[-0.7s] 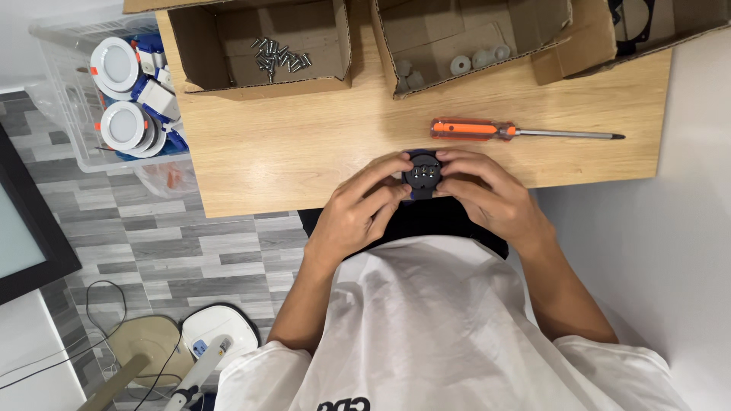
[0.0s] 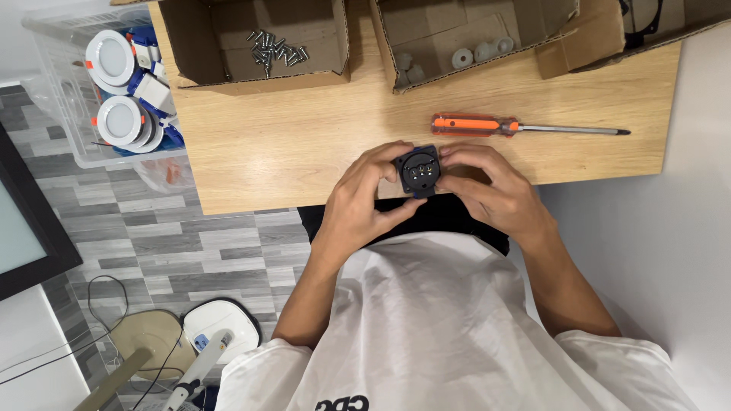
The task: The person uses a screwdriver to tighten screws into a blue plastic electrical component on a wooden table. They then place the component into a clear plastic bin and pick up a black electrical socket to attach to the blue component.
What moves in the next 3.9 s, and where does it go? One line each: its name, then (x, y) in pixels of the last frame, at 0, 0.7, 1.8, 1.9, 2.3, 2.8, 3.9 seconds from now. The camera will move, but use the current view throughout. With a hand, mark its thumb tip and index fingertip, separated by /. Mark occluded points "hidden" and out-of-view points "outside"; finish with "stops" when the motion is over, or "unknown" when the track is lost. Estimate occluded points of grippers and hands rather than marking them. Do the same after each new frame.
blue socket with black back: (418, 171) (417, 176) (408, 172) (408, 171) (399, 175) (365, 176) (400, 179)
white plastic socket housing: hidden hidden outside outside outside hidden (417, 176)
left hand: (427, 202)/(399, 188) (424, 200)/(400, 196) (417, 205)/(391, 174) (417, 205)/(391, 174) (410, 212)/(381, 178) (381, 215)/(348, 168) (413, 221)/(405, 166)
right hand: (445, 184)/(441, 187) (454, 177)/(447, 163) outside outside outside unknown

